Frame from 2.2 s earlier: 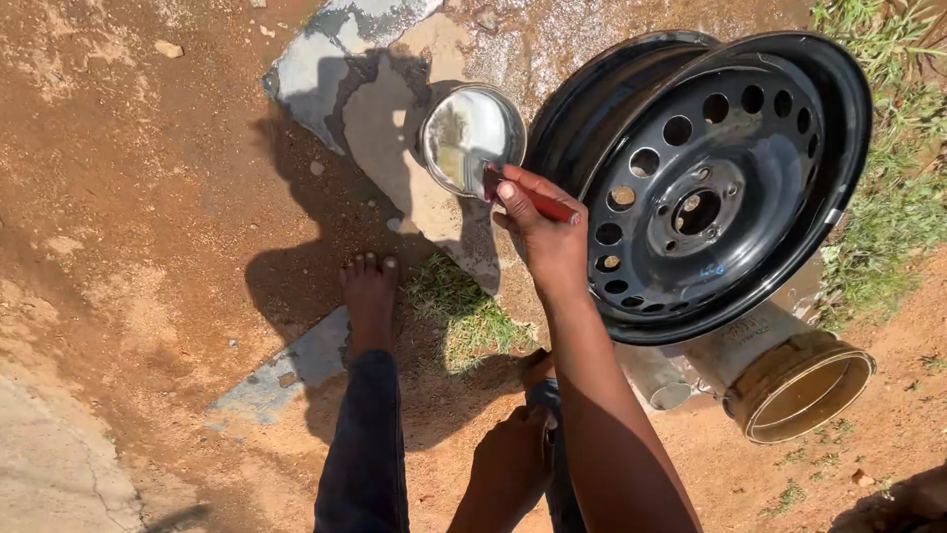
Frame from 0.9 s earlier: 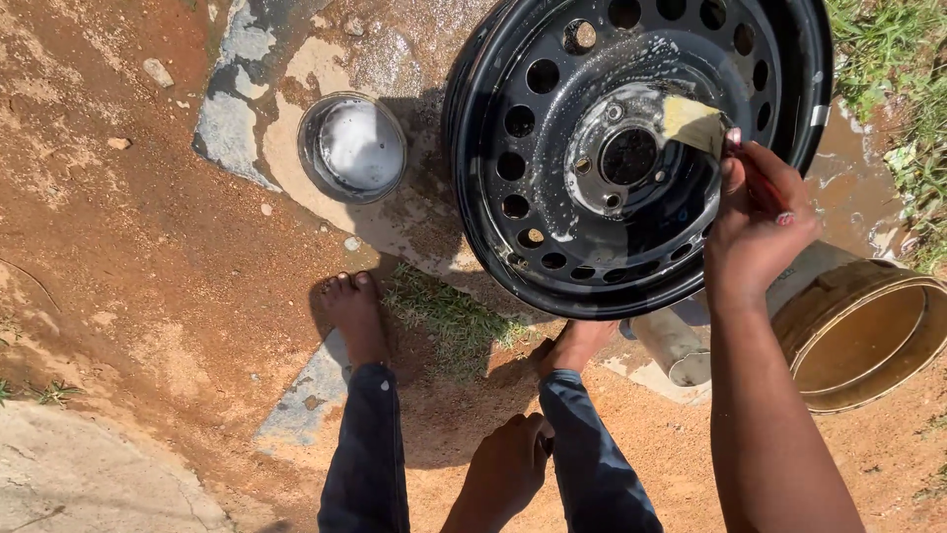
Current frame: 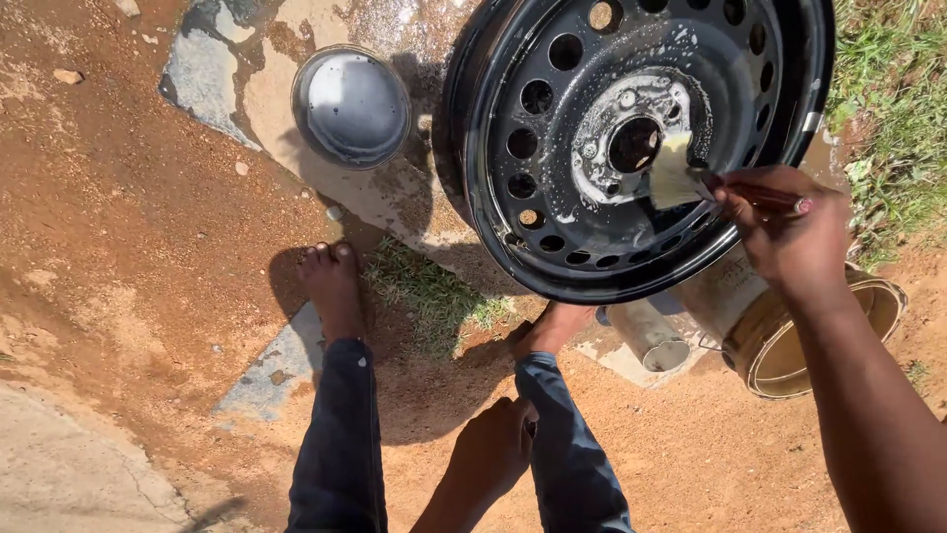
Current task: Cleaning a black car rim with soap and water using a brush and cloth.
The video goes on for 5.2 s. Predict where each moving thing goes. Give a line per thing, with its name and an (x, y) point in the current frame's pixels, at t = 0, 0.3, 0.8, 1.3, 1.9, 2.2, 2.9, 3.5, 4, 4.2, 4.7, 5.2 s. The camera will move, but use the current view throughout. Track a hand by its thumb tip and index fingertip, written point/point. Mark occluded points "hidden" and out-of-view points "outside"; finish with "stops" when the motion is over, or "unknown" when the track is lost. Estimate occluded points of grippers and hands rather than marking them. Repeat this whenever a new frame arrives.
red-handled paintbrush: (713, 187) (721, 138) (723, 138) (648, 190) (625, 194) (628, 173) (605, 266) (542, 267) (528, 230) (534, 269) (552, 256) (544, 278)
right hand: (723, 190)/(725, 184) (715, 156)/(720, 145) (742, 154)/(739, 144) (663, 182)/(662, 170) (653, 184)/(657, 177) (637, 170)/(643, 158) (611, 271)/(614, 254) (541, 283)/(539, 264) (525, 241)/(529, 221) (535, 281)/(537, 262) (541, 264)/(547, 246) (547, 298)/(544, 282)

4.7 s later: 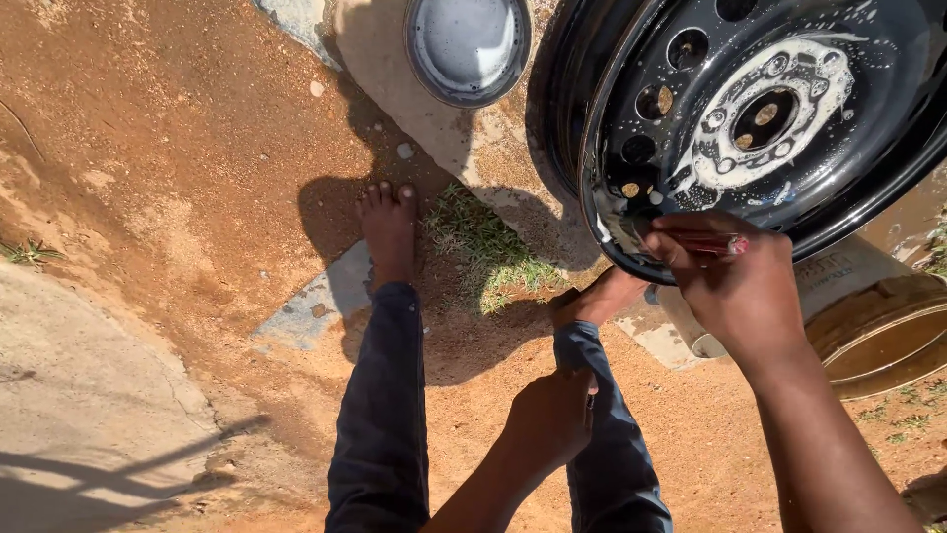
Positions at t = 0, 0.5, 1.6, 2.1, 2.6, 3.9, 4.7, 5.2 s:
red-handled paintbrush: (666, 237) (647, 258) (476, 67) (761, 274) (666, 281) (679, 138) (695, 130) outside
left hand: (588, 405)/(591, 391) (586, 407)/(590, 389) (578, 414)/(585, 390) (578, 411)/(582, 390) (570, 410)/(573, 390) (576, 410)/(582, 391) stops
right hand: (653, 244)/(660, 225) (648, 280)/(645, 262) (459, 69)/(463, 50) (826, 312)/(817, 292) (631, 241)/(635, 219) (670, 138)/(673, 124) (715, 101)/(710, 93) outside

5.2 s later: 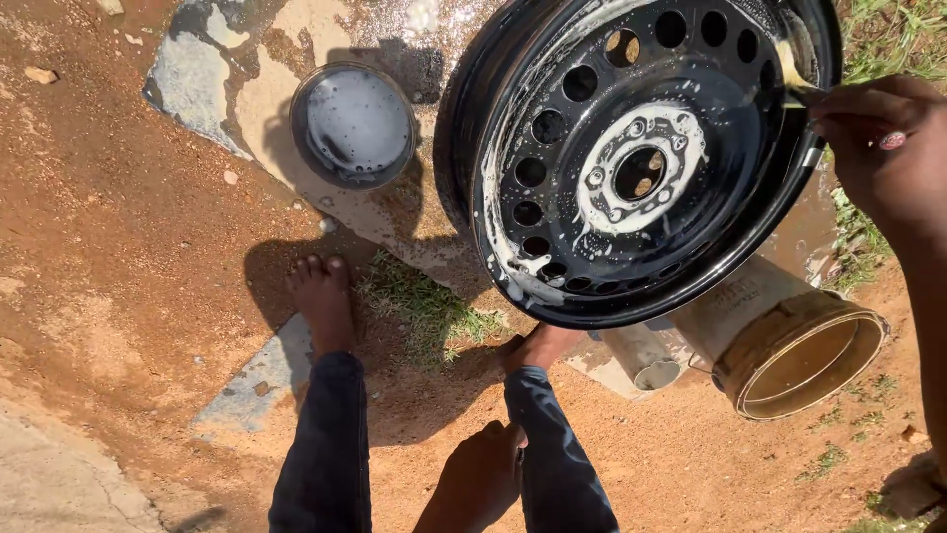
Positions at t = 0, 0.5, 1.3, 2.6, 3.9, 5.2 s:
red-handled paintbrush: (821, 101) (834, 142) (851, 196) (846, 127) (498, 238) (355, 152)

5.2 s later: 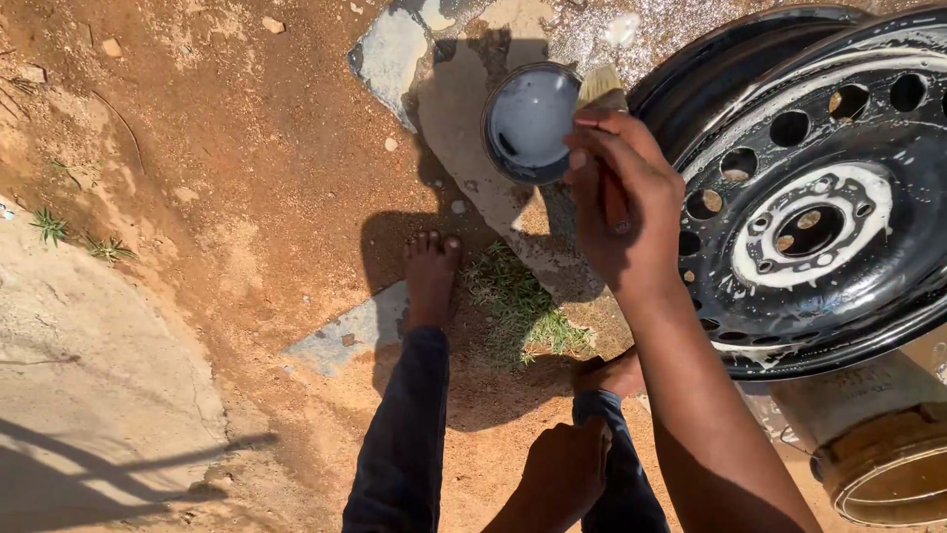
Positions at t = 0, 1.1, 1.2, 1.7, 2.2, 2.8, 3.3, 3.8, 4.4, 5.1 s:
red-handled paintbrush: (608, 141) (566, 110) (609, 141) (800, 234) outside (835, 285) (834, 315) outside (885, 253) (936, 243)
small black handheld device: hidden hidden (572, 401) (574, 427) (590, 432) (590, 444) (593, 449) (584, 451) (591, 456) (592, 457)
left hand: (609, 452)/(600, 440) (614, 429)/(582, 413) (602, 435)/(580, 383) (605, 434)/(586, 409) (599, 453)/(600, 417) (601, 465)/(594, 437) (602, 469)/(596, 439) (593, 472)/(587, 443) (599, 482)/(594, 450) (603, 483)/(596, 450)
right hand: (584, 152)/(572, 139) (568, 129)/(571, 105) (637, 166)/(642, 141) (882, 244)/(871, 231) outside (878, 266)/(870, 260) (884, 318)/(874, 307) outside (919, 283)/(926, 269) (931, 252)/(931, 244)

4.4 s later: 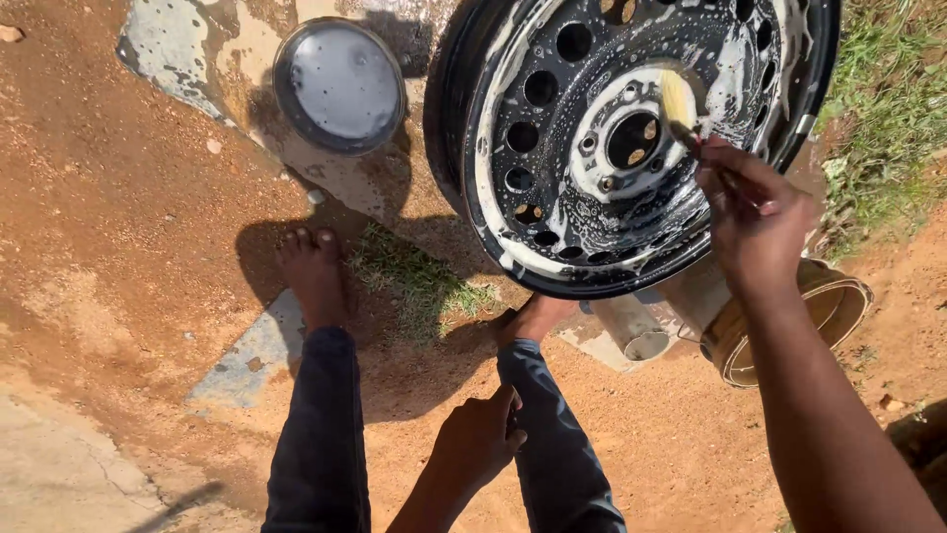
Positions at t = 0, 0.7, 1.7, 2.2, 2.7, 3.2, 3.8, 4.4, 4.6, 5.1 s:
red-handled paintbrush: (703, 148) (745, 125) (865, 98) (695, 290) (686, 280) (832, 220) (814, 238) (882, 94) (634, 109) (645, 158)
small black handheld device: (512, 416) (512, 416) (474, 402) (440, 388) (423, 416) (520, 417) (533, 421) (528, 413) (530, 418) (535, 417)
left hand: (524, 439)/(513, 409) (527, 439)/(516, 408) (490, 423)/(483, 397) (460, 403)/(448, 378) (441, 467)/(434, 441) (535, 438)/(521, 414) (549, 434)/(540, 407) (540, 440)/(531, 411) (544, 439)/(532, 412) (551, 440)/(540, 410)
right hand: (736, 170)/(740, 154) (744, 135)/(741, 127) (846, 123)/(854, 92) (673, 307)/(680, 290) (671, 298)/(684, 275) (823, 236)/(833, 225) (814, 243)/(820, 229) (861, 102)/(890, 71) (614, 150)/(621, 119) (673, 170)/(665, 150)

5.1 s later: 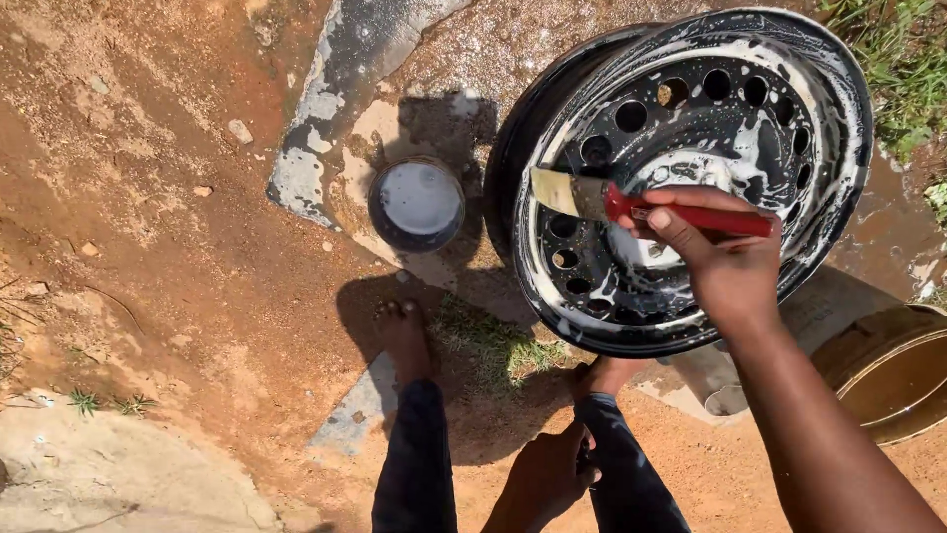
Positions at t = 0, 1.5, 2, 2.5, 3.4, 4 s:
red-handled paintbrush: (629, 206) (639, 327) (714, 349) (879, 198) (792, 131) (762, 197)
left hand: (600, 480)/(588, 449) (596, 477)/(584, 448) (599, 476)/(587, 448) (596, 480)/(585, 453) (599, 483)/(587, 455) (588, 464)/(577, 444)
right hand: (655, 214)/(648, 196) (690, 352)/(660, 323) (729, 373)/(710, 353) (887, 220)/(868, 220) (778, 145)/(780, 139) (785, 174)/(770, 180)

